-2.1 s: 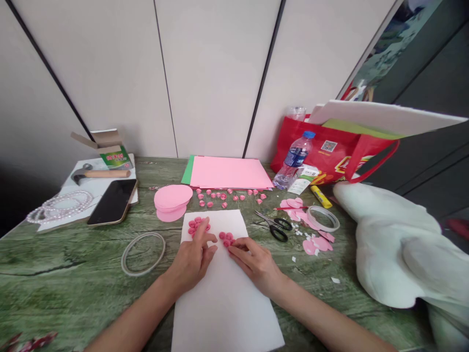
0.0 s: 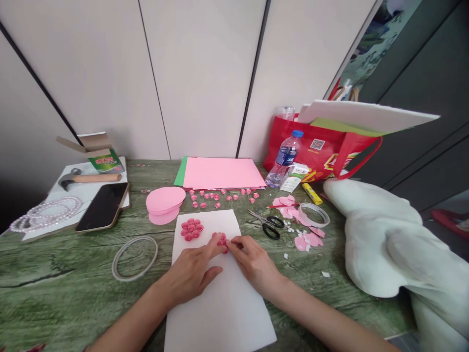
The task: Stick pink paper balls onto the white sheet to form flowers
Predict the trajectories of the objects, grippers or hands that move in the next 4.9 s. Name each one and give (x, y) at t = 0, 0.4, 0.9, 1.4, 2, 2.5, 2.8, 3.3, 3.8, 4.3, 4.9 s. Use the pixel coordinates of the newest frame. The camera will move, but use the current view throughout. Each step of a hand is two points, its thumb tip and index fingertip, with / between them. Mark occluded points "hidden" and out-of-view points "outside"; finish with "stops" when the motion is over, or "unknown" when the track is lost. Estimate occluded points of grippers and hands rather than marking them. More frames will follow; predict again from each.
left hand: (220, 266)/(222, 233) (223, 268)/(226, 235) (221, 266)/(223, 233) (215, 259)/(214, 229) (210, 249)/(211, 224) (211, 249)/(211, 224) (209, 246)/(204, 218) (204, 245)/(198, 216) (205, 246)/(200, 217) (205, 245)/(198, 216) (210, 247)/(208, 217)
right hand: (235, 254)/(224, 245) (233, 252)/(225, 246) (234, 248)/(225, 241) (232, 250)/(226, 247) (232, 255)/(225, 253) (227, 251)/(224, 253) (227, 255)/(223, 253) (214, 235)/(214, 236) (211, 241)/(212, 238) (213, 243)/(212, 236) (218, 240)/(222, 234)

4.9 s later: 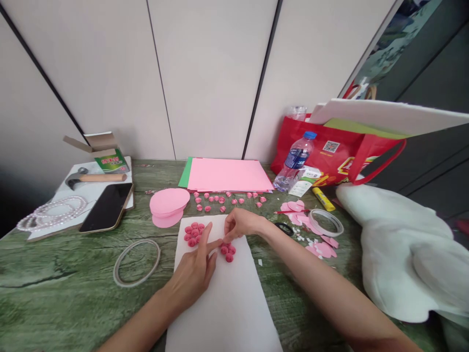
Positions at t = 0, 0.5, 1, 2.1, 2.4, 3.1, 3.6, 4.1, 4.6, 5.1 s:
small white piece of tape: hidden hidden hidden hidden hidden (196, 230) (189, 229) (183, 226) (176, 223) (172, 218)
left hand: (214, 255)/(213, 223) (215, 257)/(213, 225) (216, 258)/(215, 226) (225, 271)/(231, 241) (226, 271)/(233, 241) (201, 254)/(210, 246) (195, 250)/(201, 238) (191, 246)/(192, 230) (190, 243)/(181, 223) (185, 238)/(181, 220)
right hand: (222, 247)/(227, 240) (233, 257)/(235, 243) (230, 264)/(228, 264) (244, 261)/(233, 259) (249, 250)/(239, 247) (244, 204)/(234, 197) (241, 205)/(231, 190) (230, 210)/(223, 205) (242, 203)/(239, 202) (207, 211)/(203, 208)

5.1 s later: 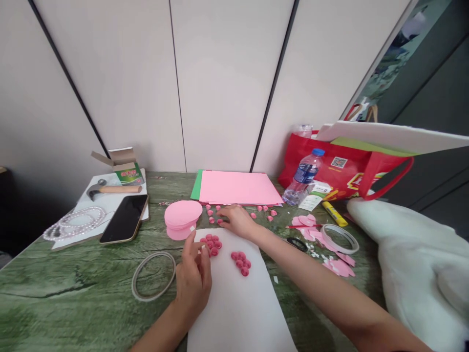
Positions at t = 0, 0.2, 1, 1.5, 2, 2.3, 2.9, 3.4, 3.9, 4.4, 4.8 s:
pink paper ball: (220, 222) (219, 221) (240, 249) (231, 259) stops
small white piece of tape: (193, 229) (193, 229) (207, 229) (212, 231) (215, 231) (215, 230) (212, 228) (211, 229) (215, 228) (209, 229) (204, 228)
left hand: (206, 249)/(201, 231) (205, 250)/(200, 231) (216, 255)/(210, 233) (218, 256)/(213, 231) (223, 261)/(218, 231) (224, 260)/(218, 230) (222, 257)/(215, 230) (223, 258)/(215, 230) (226, 260)/(218, 230) (219, 254)/(210, 229) (216, 253)/(203, 229)
right hand: (221, 223)/(216, 219) (224, 222)/(218, 220) (242, 251)/(237, 250) (232, 264)/(230, 261) (232, 263)/(233, 263) (233, 260)/(231, 255) (231, 257)/(229, 256) (232, 258)/(230, 260) (233, 257)/(232, 262) (232, 261)/(229, 257) (231, 263)/(229, 257)

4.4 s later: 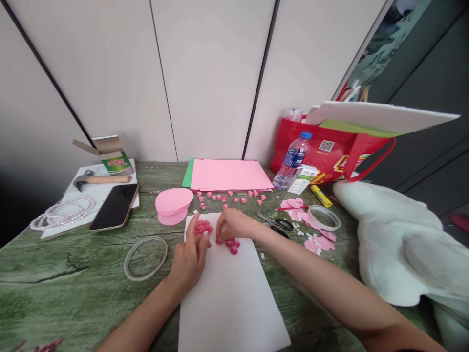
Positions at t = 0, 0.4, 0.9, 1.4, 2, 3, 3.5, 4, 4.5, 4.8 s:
pink paper ball: (209, 195) (209, 195) (209, 195) (207, 193) (222, 240) (217, 249) (217, 251) stops
small white piece of tape: (196, 212) (192, 212) (191, 212) (191, 213) (193, 213) (195, 214) (194, 213) (206, 220) (220, 229) (225, 225)
left hand: (205, 235)/(197, 213) (204, 235)/(191, 213) (202, 234)/(193, 213) (202, 237)/(195, 214) (204, 236)/(197, 214) (204, 237)/(198, 216) (204, 238)/(198, 214) (195, 224)/(208, 218) (187, 219)/(216, 221) (190, 221)/(222, 222)
right hand: (220, 242)/(217, 239) (219, 243)/(217, 239) (221, 201)/(216, 200) (209, 197)/(208, 196) (225, 238)/(227, 239) (218, 251)/(220, 256) (220, 253)/(218, 255) (221, 247)/(217, 250) (220, 229)/(223, 226) (228, 228)/(227, 233)

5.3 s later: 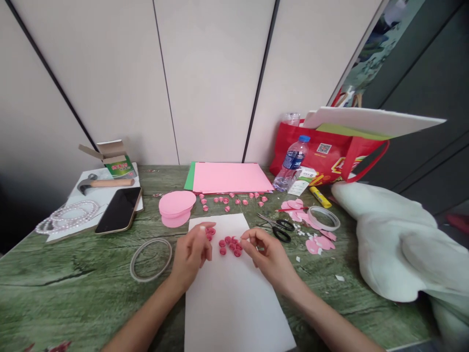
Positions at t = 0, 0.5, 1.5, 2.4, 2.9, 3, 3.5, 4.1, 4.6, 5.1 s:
small white piece of tape: (241, 240) (236, 257) (226, 263) (228, 263) (228, 263) (228, 264) (228, 263) (231, 262) (229, 275) (227, 291)
left hand: (206, 229)/(217, 225) (217, 243)/(226, 238) (221, 281)/(229, 268) (224, 282)/(229, 267) (223, 283)/(228, 268) (223, 283)/(228, 268) (226, 285)/(230, 269) (228, 284)/(232, 270) (228, 286)/(228, 269) (227, 292)/(216, 288)
right hand: (242, 241)/(241, 245) (241, 260)/(237, 261) (236, 272)/(232, 264) (242, 270)/(234, 265) (240, 270)/(234, 266) (241, 272)/(234, 267) (240, 265)/(238, 263) (246, 255)/(240, 256) (249, 269)/(247, 267) (235, 294)/(230, 299)

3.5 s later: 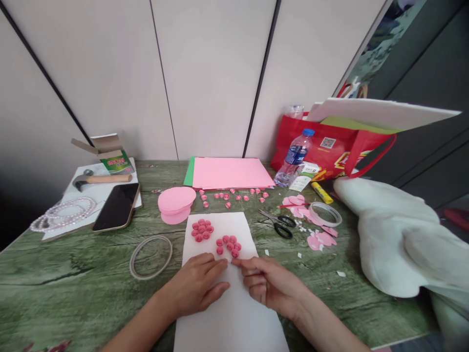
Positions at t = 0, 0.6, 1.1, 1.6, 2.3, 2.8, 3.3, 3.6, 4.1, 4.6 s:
white sheet: (226, 282) (226, 282) (226, 282) (226, 282) (221, 286) (221, 286) (222, 292) (222, 292) (223, 290) (224, 288)
small white piece of tape: (229, 261) (232, 260) (231, 273) (229, 290) (222, 260) hidden hidden hidden hidden hidden
left hand: (227, 283)/(232, 267) (229, 282)/(233, 268) (230, 285)/(229, 267) (229, 292)/(217, 287) (223, 278)/(219, 271) (224, 272)/(228, 266) (224, 261)/(226, 269) (227, 260)/(228, 269) (228, 258)/(228, 264) (228, 259)/(227, 268)
right hand: (242, 264)/(239, 261) (247, 253)/(241, 254) (251, 268)/(248, 266) (238, 294)/(232, 298) (230, 260)/(227, 264) (249, 246)/(250, 259) (252, 248)/(252, 259) stops

